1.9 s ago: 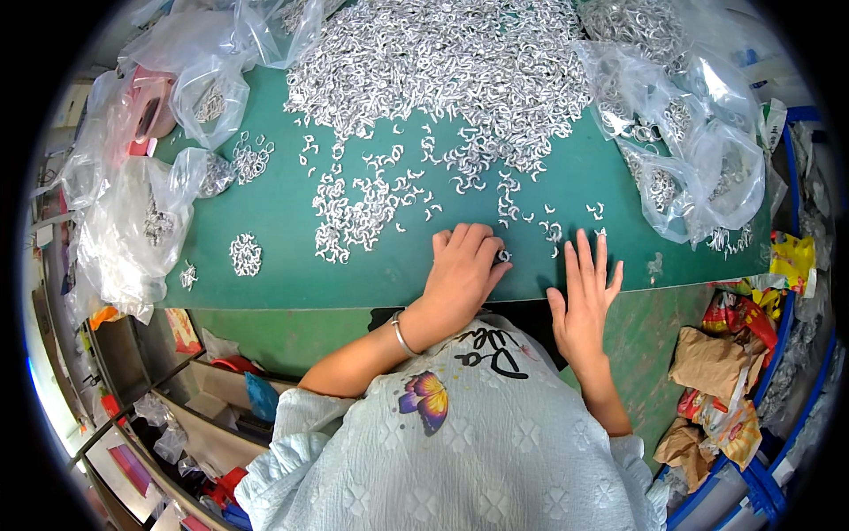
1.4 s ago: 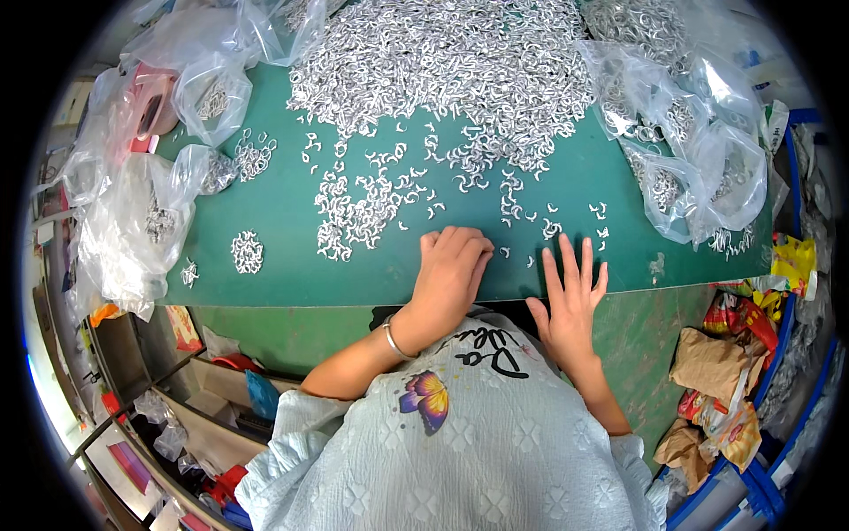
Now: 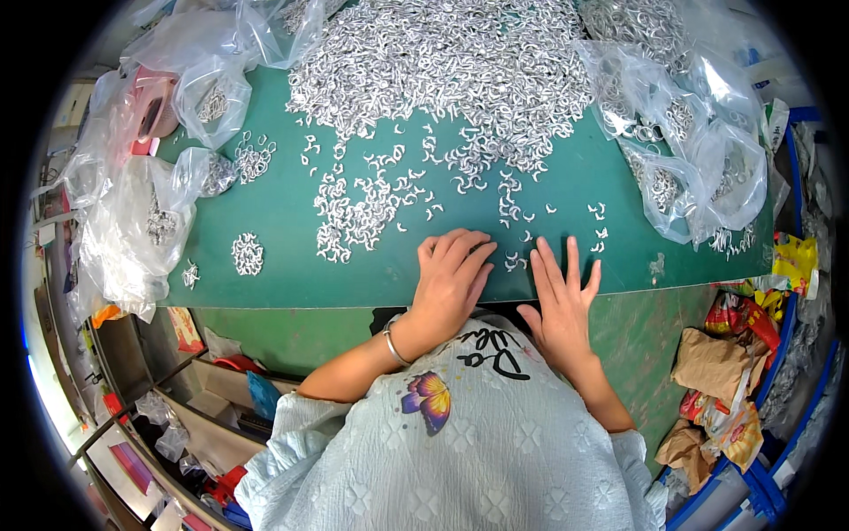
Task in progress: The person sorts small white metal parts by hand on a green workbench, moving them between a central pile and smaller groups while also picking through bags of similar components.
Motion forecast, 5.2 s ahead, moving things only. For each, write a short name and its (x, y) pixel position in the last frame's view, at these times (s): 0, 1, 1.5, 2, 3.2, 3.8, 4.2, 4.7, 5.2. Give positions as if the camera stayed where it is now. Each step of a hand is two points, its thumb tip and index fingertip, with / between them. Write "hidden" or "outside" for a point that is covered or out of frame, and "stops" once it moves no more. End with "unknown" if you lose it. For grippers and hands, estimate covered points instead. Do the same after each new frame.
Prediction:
handful of small white curved metal parts: (515, 262) (503, 260) (492, 267) (495, 267) stops
left hand: (486, 270)/(495, 246) (458, 266)/(466, 243) (475, 274)/(488, 254) (492, 249)/(506, 219) (468, 255)/(481, 230) (472, 260)/(484, 240) (493, 262)/(512, 233) (503, 292)/(511, 269) (497, 262)/(508, 233)
right hand: (512, 314)/(526, 256) (504, 304)/(516, 243) (505, 286)/(506, 231) (513, 267)/(520, 217) (499, 295)/(511, 234) (517, 272)/(512, 224) (533, 274)/(537, 226) (512, 254)/(509, 206) (529, 288)/(526, 254)

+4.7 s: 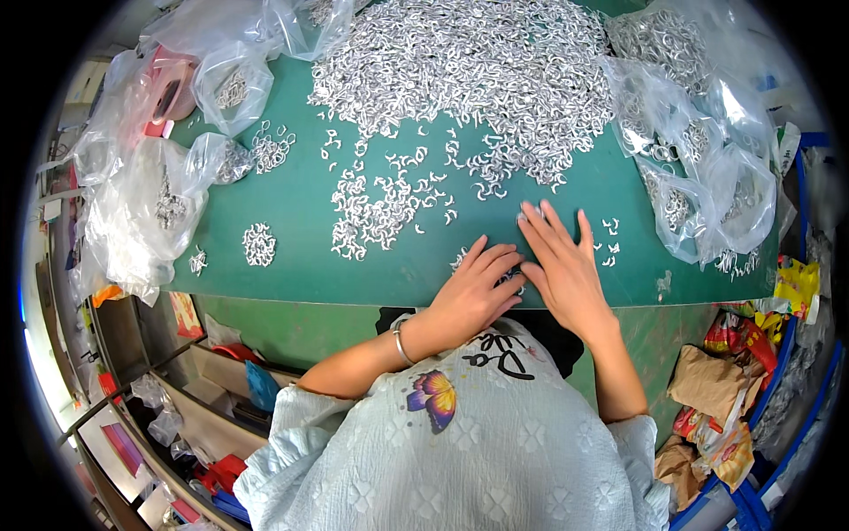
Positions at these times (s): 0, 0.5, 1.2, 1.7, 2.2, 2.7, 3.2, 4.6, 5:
handful of small white curved metal parts: (505, 277) (512, 279) (465, 261) (508, 277) (503, 271) stops
left hand: (514, 299)/(524, 277) (510, 270)/(523, 242) (519, 286)/(540, 261) (492, 278)/(509, 258) (474, 272)/(488, 252) (463, 282)/(468, 251) (478, 296)/(492, 256) (486, 295)/(513, 299) (488, 298)/(513, 301)
right hand: (525, 263)/(526, 216) (540, 297)/(538, 264) (580, 276)/(588, 243) (557, 282)/(556, 250) (567, 275)/(577, 233) (547, 297)/(543, 248) (520, 303)/(532, 242) (517, 309)/(511, 266) (528, 318)/(525, 269)

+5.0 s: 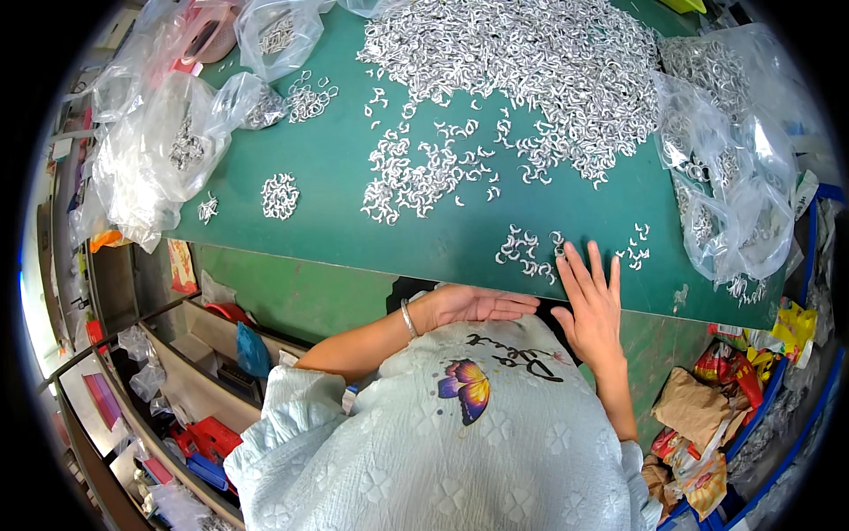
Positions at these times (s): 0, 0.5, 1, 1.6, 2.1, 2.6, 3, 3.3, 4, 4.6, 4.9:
handful of small white curved metal parts: (528, 254) (526, 248) (536, 252) (519, 253) (495, 298) (413, 252) (342, 213) (293, 187) hidden hidden hidden
loose cluster of white curved metal parts: (414, 177) (414, 177) (414, 177) (414, 177) (414, 177) (414, 177) (414, 177) (414, 177) (422, 160) stops
left hand: (511, 284)/(532, 292) (508, 284)/(531, 296) (514, 264)/(541, 284) (501, 249)/(543, 280) (511, 266)/(526, 283) (304, 247)/(316, 242) (256, 159)/(279, 166) (283, 175)/(283, 167) (435, 193)/(443, 147) (470, 255)/(481, 203) (483, 257)/(492, 208)
right hand: (548, 310)/(554, 259) (524, 317)/(526, 266) (563, 288)/(580, 233) (509, 282)/(496, 236) (504, 337)/(492, 314) (530, 283)/(518, 270) (526, 284)/(515, 273) (517, 264)/(512, 242) (503, 267)/(503, 211) (525, 252)/(542, 200) (503, 241)/(518, 188)

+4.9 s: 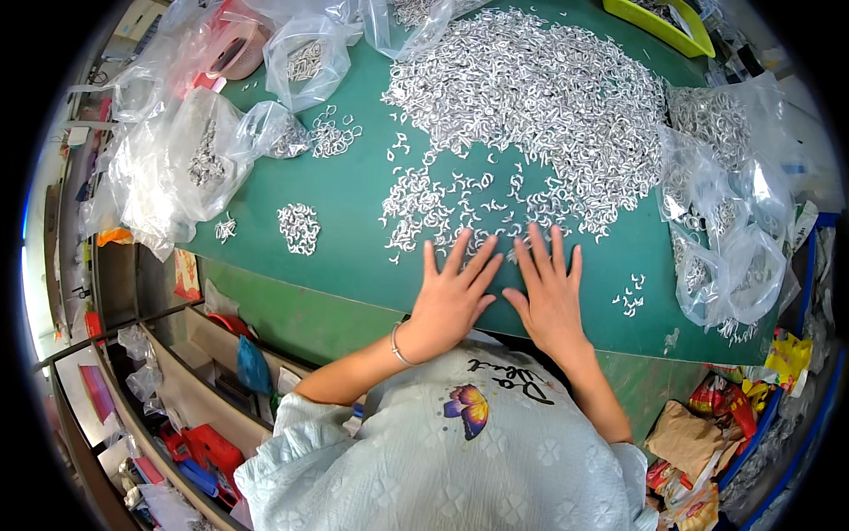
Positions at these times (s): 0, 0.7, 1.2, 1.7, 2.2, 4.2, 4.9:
left hand: (489, 300)/(501, 256) (494, 308)/(506, 267) (488, 308)/(503, 271) (500, 305)/(513, 270) (482, 298)/(500, 268) (491, 297)/(510, 278) (492, 299)/(506, 282)
right hand: (509, 286)/(526, 238) (536, 310)/(543, 260) (531, 328)/(544, 278) (533, 321)/(556, 270) (529, 315)/(542, 266) (582, 277)/(586, 274) (548, 262)/(555, 235)

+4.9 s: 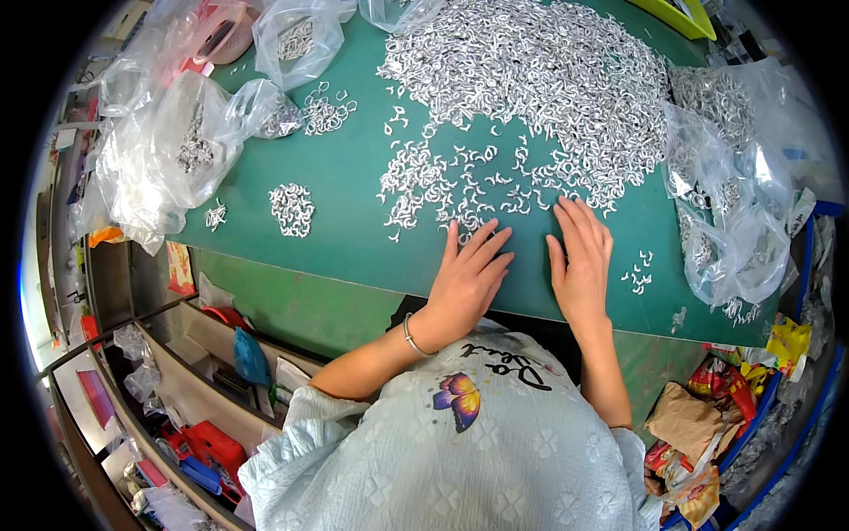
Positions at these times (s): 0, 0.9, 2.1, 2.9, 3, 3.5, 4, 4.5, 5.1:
left hand: (496, 276)/(510, 259) (491, 264)/(510, 236) (482, 251)/(504, 216) (478, 263)/(499, 239) (473, 256)/(490, 233) (476, 257)/(484, 236) (462, 254)/(471, 233) (504, 288)/(510, 259) (496, 268)/(509, 253)
right hand: (554, 238)/(561, 210) (561, 260)/(569, 231) (546, 289)/(563, 238) (518, 305)/(529, 255) (510, 307)/(518, 258) (500, 297)/(504, 245) (502, 304)/(501, 255) (552, 311)/(572, 264) (601, 271)/(608, 245)

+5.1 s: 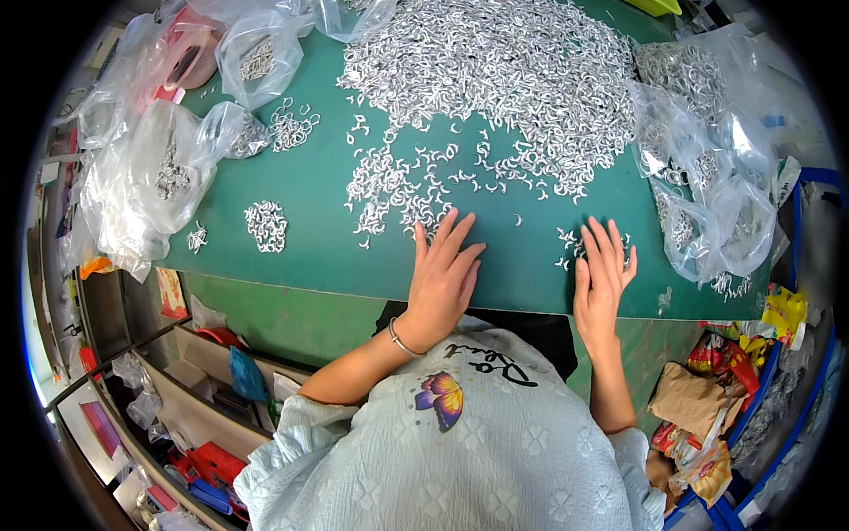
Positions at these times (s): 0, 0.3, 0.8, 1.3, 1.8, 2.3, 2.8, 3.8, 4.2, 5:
right hand: (580, 259)/(583, 231) (576, 249)/(579, 242) (576, 241)/(582, 238) (502, 256)/(505, 242) (514, 272)/(521, 231) (494, 283)/(495, 241) (508, 261)/(521, 212) (522, 260)/(527, 215) (494, 278)/(487, 233) (528, 294)/(539, 245)

